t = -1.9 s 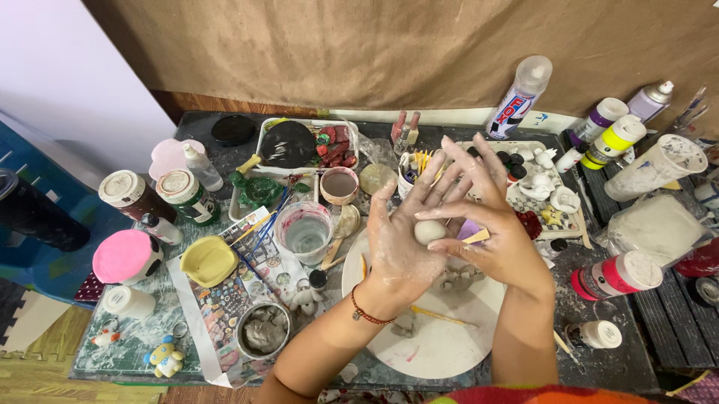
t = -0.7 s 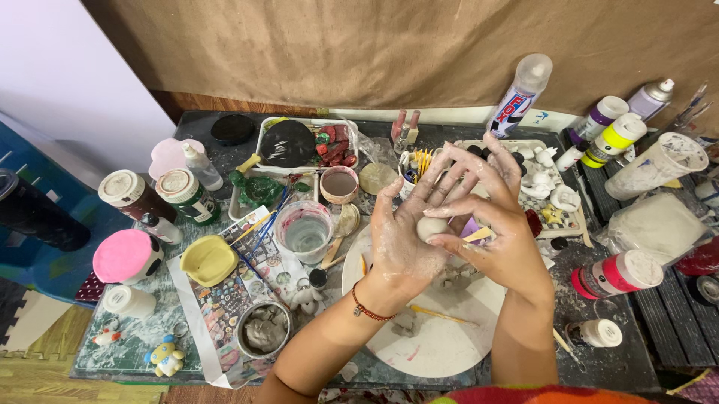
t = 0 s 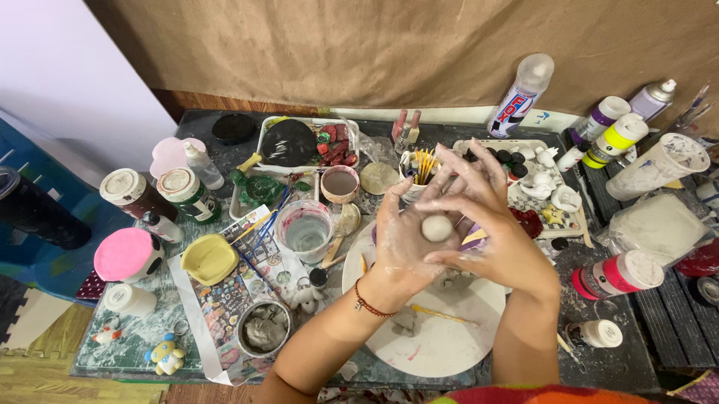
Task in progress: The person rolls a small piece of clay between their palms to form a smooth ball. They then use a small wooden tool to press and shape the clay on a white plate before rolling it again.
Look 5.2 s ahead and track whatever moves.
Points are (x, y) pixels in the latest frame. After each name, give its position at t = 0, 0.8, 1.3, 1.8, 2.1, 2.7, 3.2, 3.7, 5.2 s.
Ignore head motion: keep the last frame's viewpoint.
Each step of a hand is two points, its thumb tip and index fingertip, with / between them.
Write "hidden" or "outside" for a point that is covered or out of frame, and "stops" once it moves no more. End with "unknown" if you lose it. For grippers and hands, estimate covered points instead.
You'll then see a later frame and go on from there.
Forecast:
smooth gray clay ball: (437, 228) (440, 236) (430, 236) (433, 229) (432, 232) (446, 239) (525, 270) (466, 331) (446, 328)
left hand: (404, 179)/(456, 162) (398, 171)/(465, 151) (388, 165)/(459, 154) (386, 170)/(454, 153) (382, 165)/(452, 144) (409, 177)/(465, 156) (440, 201)/(480, 184) (400, 312)/(412, 286) (395, 304)/(400, 283)
right hand: (425, 265)/(425, 214) (435, 265)/(431, 224) (412, 271)/(431, 222) (412, 255)/(436, 215) (417, 259)/(416, 216) (435, 266)/(447, 220) (561, 266)/(510, 255) (451, 338)/(472, 314) (441, 351)/(449, 317)

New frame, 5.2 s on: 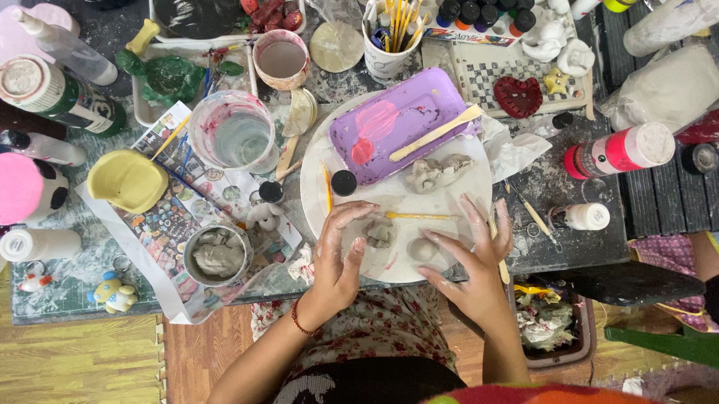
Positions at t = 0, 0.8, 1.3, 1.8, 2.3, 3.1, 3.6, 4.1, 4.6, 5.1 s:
smooth gray clay ball: (422, 249) (419, 251) (415, 244) (415, 244) (424, 262) (428, 303) (419, 304) (425, 302) (431, 299) (431, 300)
left hand: (362, 237)/(367, 210) (363, 237)/(367, 210) (359, 239)/(366, 211) (357, 238)/(365, 211) (385, 263)/(384, 223) (420, 316)/(431, 238) (415, 323)/(429, 241) (423, 321)/(422, 234) (420, 308)/(424, 232) (419, 313)/(428, 237)
right hand: (417, 272)/(427, 236) (416, 268)/(430, 244) (414, 272)/(423, 234) (411, 275)/(433, 227) (411, 276)/(424, 249) (409, 331)/(423, 288) (416, 338)/(416, 291) (415, 332)/(426, 281) (416, 324)/(419, 288) (419, 325)/(415, 288)

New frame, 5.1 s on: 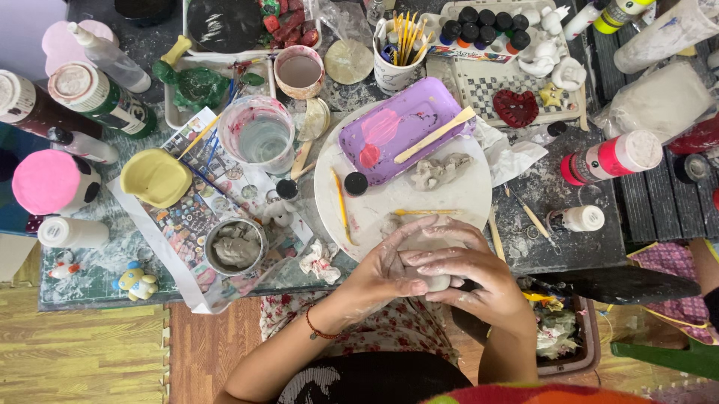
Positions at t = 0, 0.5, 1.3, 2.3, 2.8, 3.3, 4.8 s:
smooth gray clay ball: (434, 278) (428, 265) (404, 254) (355, 241) (377, 271) (388, 270) (383, 265)
yellow-tipped sculpting tool: (430, 212) (430, 212) (430, 212) (417, 212) (483, 250) (473, 251) (468, 245)
left hand: (423, 288)/(430, 222) (420, 277)/(426, 222) (376, 256)/(388, 209) (363, 262)/(358, 219) (382, 295)/(385, 253) (393, 292)/(393, 254) (390, 290)/(390, 241)
right hand: (422, 302)/(419, 266) (432, 290)/(416, 242) (400, 278)/(405, 232) (425, 224)/(429, 211) (476, 258)/(464, 249) (472, 253)/(467, 247) (479, 264)/(453, 247)

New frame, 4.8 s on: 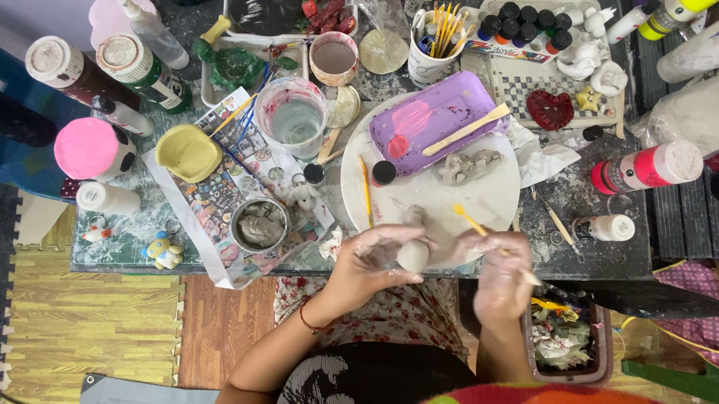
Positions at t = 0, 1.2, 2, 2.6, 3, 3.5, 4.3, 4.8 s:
smooth gray clay ball: (412, 256) (423, 278) (425, 281) (427, 278) (427, 271) (417, 266) (425, 272) (427, 284)
yellow-tipped sculpting tool: (497, 245) (490, 270) (504, 265) (492, 264) (504, 252) (524, 262) (480, 259) (492, 243)
left hand: (418, 281)/(422, 232) (418, 291)/(433, 265) (421, 298)/(437, 266) (425, 298)/(438, 263) (420, 288)/(435, 259) (422, 296)/(430, 251) (425, 299)/(428, 241) (424, 306)/(428, 241)
right hand: (512, 264)/(485, 244) (509, 264)/(494, 261) (521, 245)/(509, 258) (500, 243)/(496, 257) (517, 232)/(513, 244) (546, 246)/(533, 254) (486, 248)/(483, 251) (501, 228)/(491, 238)

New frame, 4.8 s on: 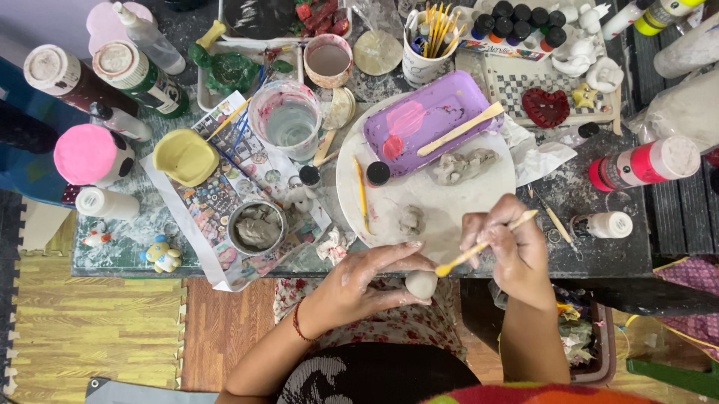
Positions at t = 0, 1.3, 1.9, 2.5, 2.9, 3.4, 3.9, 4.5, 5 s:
smooth gray clay ball: (421, 284) (428, 280) (428, 277) (426, 265) (426, 264) (437, 269) (437, 248) (431, 250) (431, 250)
yellow-tipped sculpting tool: (486, 242) (482, 250) (487, 238) (475, 223) (464, 201) stops
left hand: (420, 307)/(421, 242) (425, 306)/(430, 242) (427, 298)/(430, 239) (424, 288)/(436, 234) (433, 274)/(438, 243) (424, 289)/(429, 224) (397, 241)/(398, 212) (406, 237)/(413, 216) (403, 227)/(402, 208)
right hand: (495, 227)/(486, 238) (481, 235)/(482, 248) (482, 220)/(485, 234) (473, 234)/(473, 227) (426, 293)/(448, 239) (427, 288)/(443, 254) (430, 260)/(440, 230) (436, 237)/(439, 214) (415, 236)/(425, 206)

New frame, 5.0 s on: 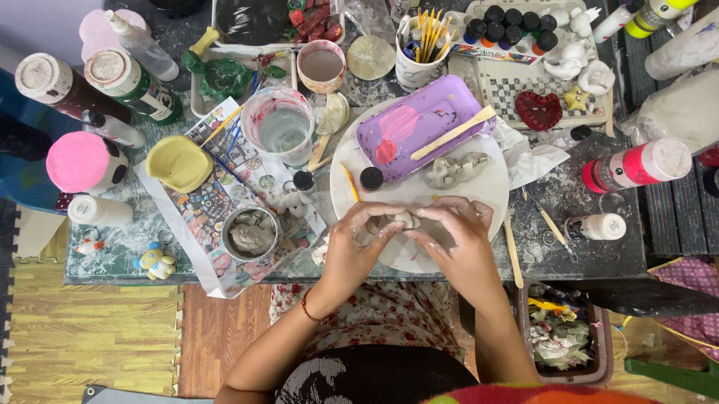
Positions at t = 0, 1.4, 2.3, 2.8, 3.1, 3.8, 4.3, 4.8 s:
small rough clay lump: (403, 221) (411, 224) (403, 218) (392, 225) (386, 229) (386, 229) (386, 229) hidden
small pinch of gray clay: hidden (450, 213) (435, 215) (410, 237) (383, 314) (351, 304) (360, 307) (424, 258)
left hand: (400, 229)/(399, 211) (409, 239)/(409, 218) (400, 228)/(401, 199) (398, 251)/(403, 229) (370, 322)/(375, 311) (341, 311)/(344, 304) (347, 322)/(355, 307) (399, 274)/(412, 250)
right hand: (412, 238)/(421, 209) (455, 221)/(449, 202) (437, 225)/(441, 207) (414, 251)/(419, 233) (389, 321)/(393, 306) (372, 314)/(359, 302) (371, 320)/(369, 301) (434, 264)/(441, 244)

